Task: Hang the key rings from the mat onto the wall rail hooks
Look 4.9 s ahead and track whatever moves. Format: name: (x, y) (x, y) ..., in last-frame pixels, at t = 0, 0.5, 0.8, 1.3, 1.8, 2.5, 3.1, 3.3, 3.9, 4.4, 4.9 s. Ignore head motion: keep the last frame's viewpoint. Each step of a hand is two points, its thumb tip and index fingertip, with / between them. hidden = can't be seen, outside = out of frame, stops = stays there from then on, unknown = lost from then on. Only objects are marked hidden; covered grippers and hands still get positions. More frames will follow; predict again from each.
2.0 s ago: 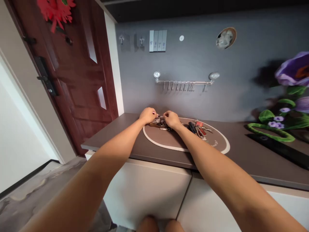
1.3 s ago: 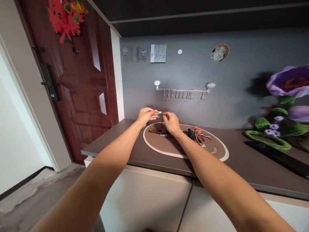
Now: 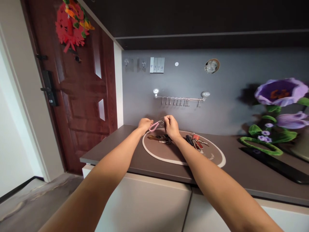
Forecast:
key ring with pink loop strap: (156, 125) (158, 130) (157, 128) (158, 113) (157, 109) (160, 113) stops
left hand: (154, 121)/(153, 124) (161, 120)/(161, 122) (161, 118)/(160, 120) (151, 112)/(153, 118) (149, 113)/(152, 116) (154, 118)/(155, 116) (162, 130)/(163, 127) (161, 133)/(162, 132) (160, 135)/(160, 136) (161, 130)/(161, 131) (161, 124)/(160, 125)
right hand: (166, 117)/(164, 120) (163, 118)/(163, 120) (162, 120)/(162, 121) (164, 105)/(164, 107) (163, 105)/(163, 104) (164, 112)/(165, 109) (168, 127)/(166, 125) (167, 132)/(164, 130) (165, 133)/(162, 134) (164, 132)/(162, 132) (163, 127)/(163, 128)

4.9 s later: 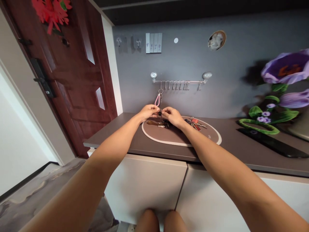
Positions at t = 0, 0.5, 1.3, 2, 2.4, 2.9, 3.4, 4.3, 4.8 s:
small ring with dark keys: (160, 113) (161, 115) (166, 103) (165, 93) stops
left hand: (160, 109)/(159, 110) (161, 110)/(160, 111) (159, 107)/(159, 109) (159, 107)/(159, 111) (159, 107)/(159, 111) (159, 107)/(159, 111) (160, 110)/(162, 111) (161, 122)/(164, 123) (160, 118)/(160, 118)
right hand: (163, 112)/(162, 113) (162, 112)/(163, 113) (167, 99)/(168, 100) (168, 89)/(167, 89) (167, 90)/(166, 90) (167, 94)/(167, 94) (169, 101)/(169, 100) (168, 118)/(167, 117) (168, 117)/(165, 116)

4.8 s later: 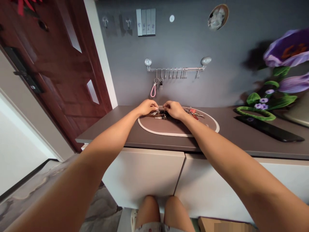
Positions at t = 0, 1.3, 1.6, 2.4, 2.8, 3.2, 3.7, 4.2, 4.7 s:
ring with silver keys: (157, 111) (158, 108) (160, 106) (165, 81) (165, 80) (165, 83) stops
left hand: (158, 109)/(158, 110) (160, 102)/(160, 101) (161, 101)/(160, 99) (158, 103)/(160, 107) (157, 104)/(159, 108) (157, 104)/(158, 108) (158, 105)/(160, 108) (158, 105)/(161, 103) (163, 105)/(165, 106)
right hand: (166, 108)/(163, 107) (160, 104)/(160, 105) (163, 100)/(163, 103) (170, 77)/(169, 78) (169, 75)/(168, 77) (168, 78)/(167, 80) (169, 83)/(167, 83) (171, 88)/(171, 85) (172, 102)/(171, 100)

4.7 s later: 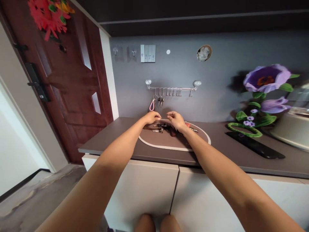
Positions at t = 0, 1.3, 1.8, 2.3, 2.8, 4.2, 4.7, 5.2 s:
ring with black-headed key: (158, 126) (156, 123) (158, 117) (160, 119) (162, 117) (167, 101) stops
left hand: (160, 119)/(162, 119) (156, 119)/(156, 121) (158, 112)/(158, 113) (161, 114)/(160, 114) (162, 112)/(162, 112) (159, 116)/(160, 119) (159, 118)/(160, 121) (160, 119)/(160, 121)
right hand: (168, 117)/(167, 114) (164, 122)/(162, 121) (163, 119)/(161, 116) (161, 116)/(161, 117) (165, 114)/(165, 115) (169, 98)/(168, 98) (168, 99)/(167, 100) (168, 101)/(167, 99)

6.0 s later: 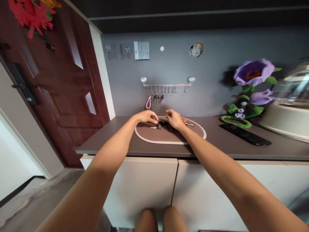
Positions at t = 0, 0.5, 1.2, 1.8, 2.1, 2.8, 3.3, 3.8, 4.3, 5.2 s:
keys with brown leather strap: (149, 126) (149, 126) (151, 120) (148, 114) (152, 115) (154, 116) (156, 116) (159, 119) (161, 115) (167, 101)
left hand: (157, 123)/(158, 121) (156, 125)/(158, 124) (152, 115)/(152, 116) (151, 108)/(150, 108) (155, 109)/(153, 109) (156, 111)/(156, 111) (157, 112)/(159, 110) (163, 110)/(162, 111) (162, 107)/(162, 108) (156, 107)/(156, 108)
right hand: (167, 115)/(164, 111) (165, 118)/(162, 116) (165, 117)/(162, 116) (163, 116)/(160, 114) (159, 115)/(157, 111) (159, 115)/(158, 114) (165, 109)/(163, 110) (165, 106)/(164, 108) (164, 107)/(164, 108) (169, 93)/(169, 94)

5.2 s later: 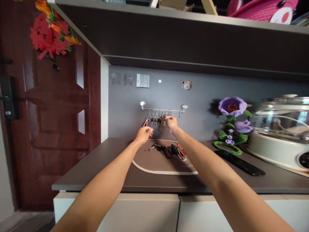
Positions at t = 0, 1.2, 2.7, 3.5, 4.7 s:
small ring with silver key: (150, 150) (150, 150) (153, 147) (157, 137) (164, 133)
left hand: (152, 130)/(153, 131) (152, 136)/(153, 135) (152, 146)/(151, 145) (155, 134)/(154, 135) (159, 136)/(157, 139)
right hand: (165, 117)/(165, 118) (165, 124)/(162, 124) (157, 145)/(154, 145) (156, 139)/(155, 138) (163, 130)/(163, 132)

